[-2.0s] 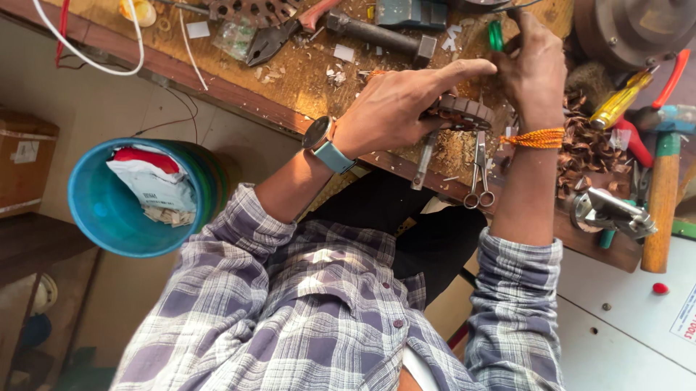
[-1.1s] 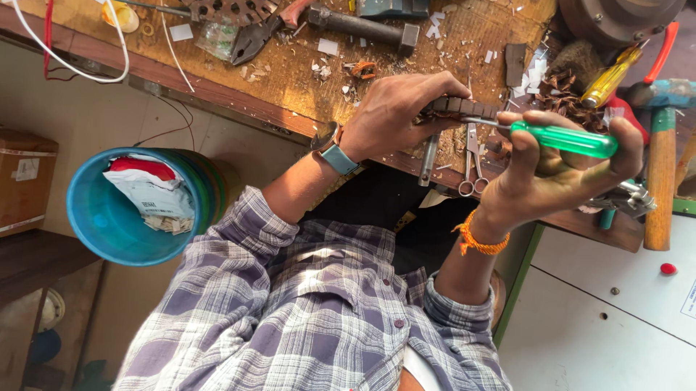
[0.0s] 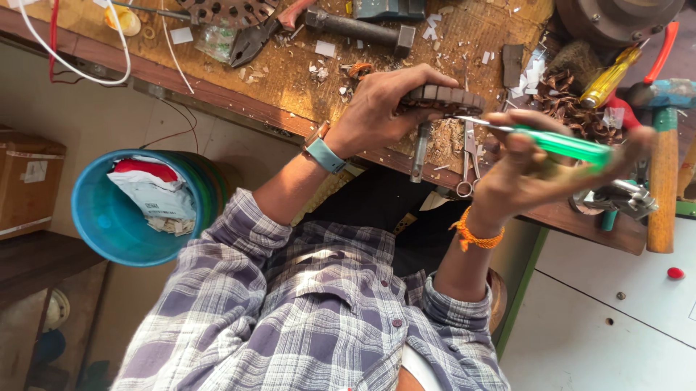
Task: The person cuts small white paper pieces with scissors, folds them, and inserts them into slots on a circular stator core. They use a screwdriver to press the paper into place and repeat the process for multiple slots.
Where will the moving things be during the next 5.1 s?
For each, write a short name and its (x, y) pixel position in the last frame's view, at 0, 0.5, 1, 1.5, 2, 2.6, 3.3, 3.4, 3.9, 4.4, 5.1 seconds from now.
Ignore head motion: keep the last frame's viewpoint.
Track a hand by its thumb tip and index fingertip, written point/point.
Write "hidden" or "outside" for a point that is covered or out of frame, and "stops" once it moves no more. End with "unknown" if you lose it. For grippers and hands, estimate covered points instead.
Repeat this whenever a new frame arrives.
green-handled screwdriver: (542, 139) (530, 128) (502, 143) (568, 113) (491, 50) stops
circular stator core with copper windings and shaft: (442, 99) (434, 105) (443, 103) (444, 101) (450, 111) (457, 116) (452, 113) (451, 115) (461, 114) (442, 100) (442, 100)
left hand: (440, 119)/(452, 83) (435, 126)/(449, 90) (444, 122)/(450, 85) (431, 108)/(442, 82) (430, 118)/(447, 94) (432, 122)/(463, 100) (428, 117)/(452, 97) (428, 117)/(454, 95) (437, 115)/(461, 92) (327, 50)/(324, 39) (315, 143)/(313, 115)
right hand: (520, 131)/(635, 137) (505, 119)/(598, 113) (489, 134)/(543, 139) (537, 94)/(652, 73) (502, 71)/(516, 52) (460, 134)/(471, 92) (449, 124)/(469, 84) (448, 123)/(467, 86) (450, 124)/(470, 84) (464, 140)/(503, 89) (537, 177)/(543, 169)

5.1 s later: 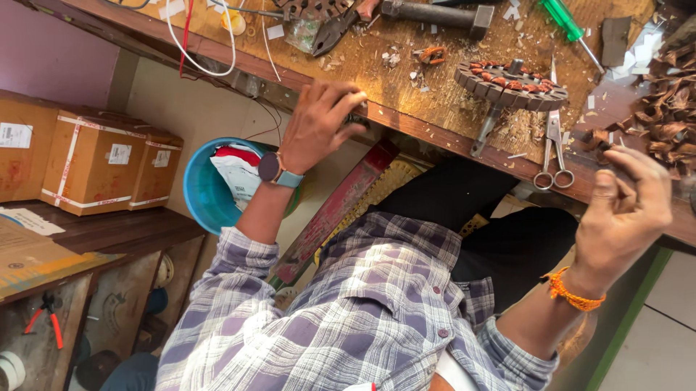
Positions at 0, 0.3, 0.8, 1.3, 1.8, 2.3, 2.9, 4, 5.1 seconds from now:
small white paper piece: hidden (350, 111) (435, 172) (443, 171) (443, 191) (435, 196) (435, 164) hidden hidden
small copper wire coil: (431, 55) (431, 55) (431, 55) (431, 55) (431, 55) (431, 55) (431, 55) (403, 68) (446, 173)
left hand: (361, 127)/(361, 99) (358, 112)/(353, 105) (429, 174)/(434, 167) (438, 172)/(429, 169) (438, 197)/(435, 189) (428, 202)/(429, 194) (431, 171)/(431, 160) (396, 63)/(386, 65) (436, 177)/(445, 169)
right hand: (602, 164)/(613, 157) (574, 174)/(584, 174) (450, 183)/(441, 167) (447, 174)/(452, 171) (449, 197)/(452, 189) (440, 202)/(447, 198) (477, 172)/(478, 170) (488, 170)/(484, 167) (448, 180)/(460, 172)

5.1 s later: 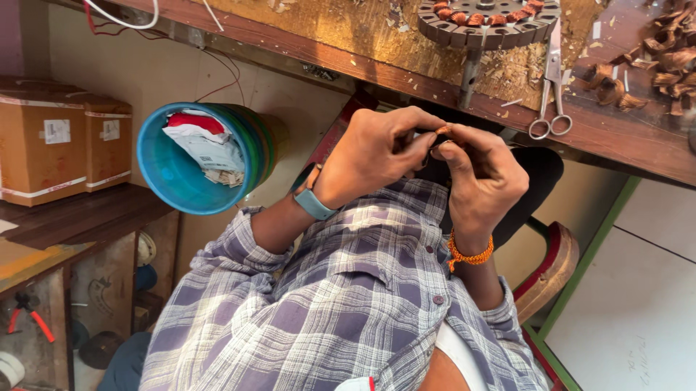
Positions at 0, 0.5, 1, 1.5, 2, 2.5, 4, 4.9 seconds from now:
steel scissors: (554, 70) (554, 70) (554, 70) (554, 70) (554, 70) (554, 70) (554, 70) (564, 84)
small white paper piece: hidden (422, 150) (424, 149) (425, 140) (425, 132) (421, 111) (532, 140) (442, 113)
small copper wire coil: (443, 131) (445, 133) (448, 131) (442, 134) (454, 123) (550, 166) hidden hidden
left hand: (432, 138)/(441, 126) (431, 131)/(440, 131) (434, 130)/(443, 125) (436, 130)/(433, 122) (431, 127)/(447, 111) (416, 104)/(438, 87) (525, 143)/(530, 136) (436, 113)/(443, 104)
right hand: (446, 140)/(458, 127) (461, 136)/(456, 127) (457, 135)/(462, 123) (448, 140)/(458, 128) (478, 131)/(463, 116) (578, 178)/(574, 157) unknown

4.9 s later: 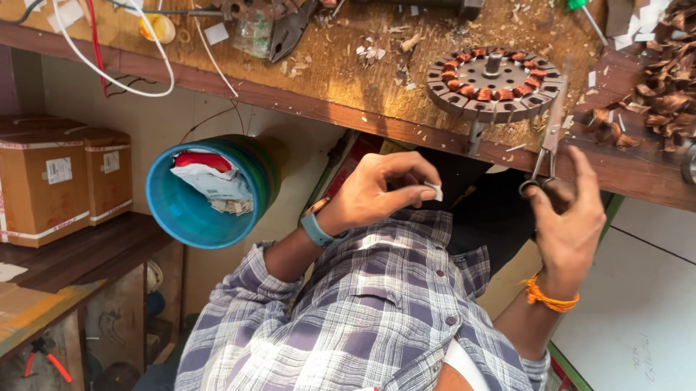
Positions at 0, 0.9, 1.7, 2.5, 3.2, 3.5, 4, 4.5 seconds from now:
steel scissors: (551, 139) (479, 209) (480, 202) (483, 202) (479, 196) (633, 232) (593, 195) (583, 212)
small white paper piece: (434, 191) (495, 195) (496, 191) (494, 188) (485, 181) (478, 196) hidden hidden
left hand: (428, 193)/(434, 182) (498, 187)/(493, 184) (497, 182)/(493, 176) (496, 181)/(491, 176) (484, 172)/(483, 166) (483, 205)/(504, 187) (491, 235)/(503, 228) (483, 235)/(488, 227)
right hand: (533, 193)/(572, 156) (465, 293)/(437, 237) (475, 299)/(442, 230) (473, 298)/(444, 232) (470, 278)/(459, 248) (534, 263)/(538, 205) (492, 220)/(508, 197) (480, 217)/(502, 197)

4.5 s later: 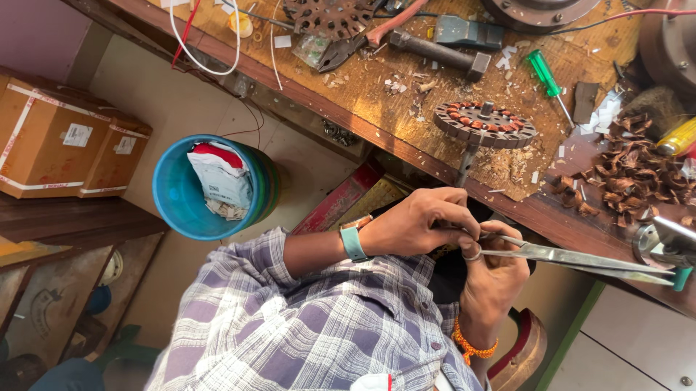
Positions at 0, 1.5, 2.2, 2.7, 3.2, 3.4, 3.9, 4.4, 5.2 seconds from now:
steel scissors: (549, 254) (465, 230) (459, 227) (510, 260) (469, 235) (452, 231) (448, 234) (472, 234) (560, 166)
small white paper piece: hidden (473, 200) (462, 199) (462, 186) (465, 195) (465, 199) (464, 198) (464, 181) (448, 201)
left hand: (467, 244)/(473, 236) (476, 192)/(474, 187) (467, 189)/(465, 187) (464, 178)/(463, 177) (458, 191)/(465, 184) (460, 194)/(463, 191) (460, 191)/(458, 191) (462, 176)/(460, 175) (440, 200)/(438, 196)
right hand: (466, 236)/(486, 223) (435, 294)/(427, 247) (430, 295)/(425, 263) (452, 304)/(447, 272) (423, 291)/(427, 236) (406, 291)/(412, 241) (409, 284)/(410, 248) (427, 272)/(434, 251) (512, 200)/(518, 185)

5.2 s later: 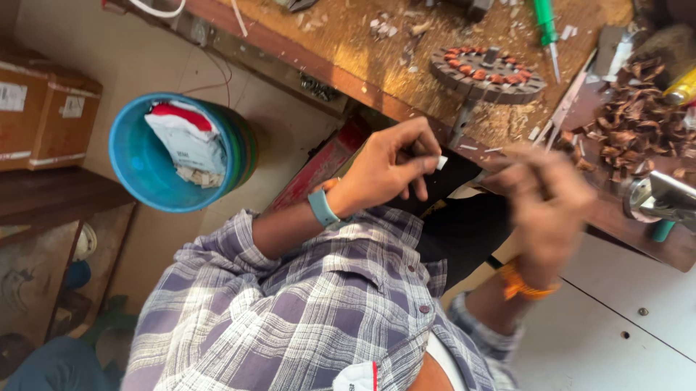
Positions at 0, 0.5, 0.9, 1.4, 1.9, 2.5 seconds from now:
small white paper piece: (440, 163) (446, 179) (458, 183) (471, 177) (487, 184) (481, 185)
left hand: (433, 163)/(430, 158) (438, 179)/(440, 175) (449, 182)/(453, 177) (468, 184)/(464, 175) (477, 180)/(494, 173) (480, 182)/(492, 175)
right hand: (511, 159)/(518, 141) (447, 181)/(455, 176) (459, 182)/(470, 181) (479, 176)/(476, 173) (497, 186)/(504, 172) (489, 194)/(501, 160)

